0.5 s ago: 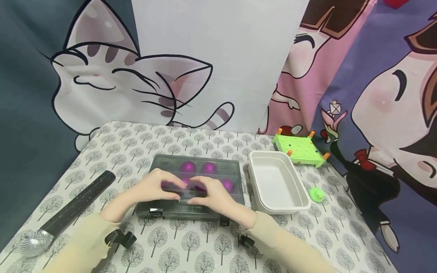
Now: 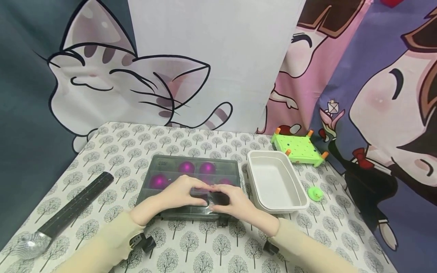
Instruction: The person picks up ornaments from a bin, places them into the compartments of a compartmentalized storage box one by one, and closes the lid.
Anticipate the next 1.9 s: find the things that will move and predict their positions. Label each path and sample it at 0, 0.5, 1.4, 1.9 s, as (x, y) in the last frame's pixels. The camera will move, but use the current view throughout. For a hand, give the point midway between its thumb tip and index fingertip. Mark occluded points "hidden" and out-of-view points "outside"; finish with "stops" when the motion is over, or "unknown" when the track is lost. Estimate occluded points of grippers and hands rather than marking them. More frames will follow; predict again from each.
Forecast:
left hand: (210, 198) (216, 210) stops
right hand: (209, 201) (220, 215) stops

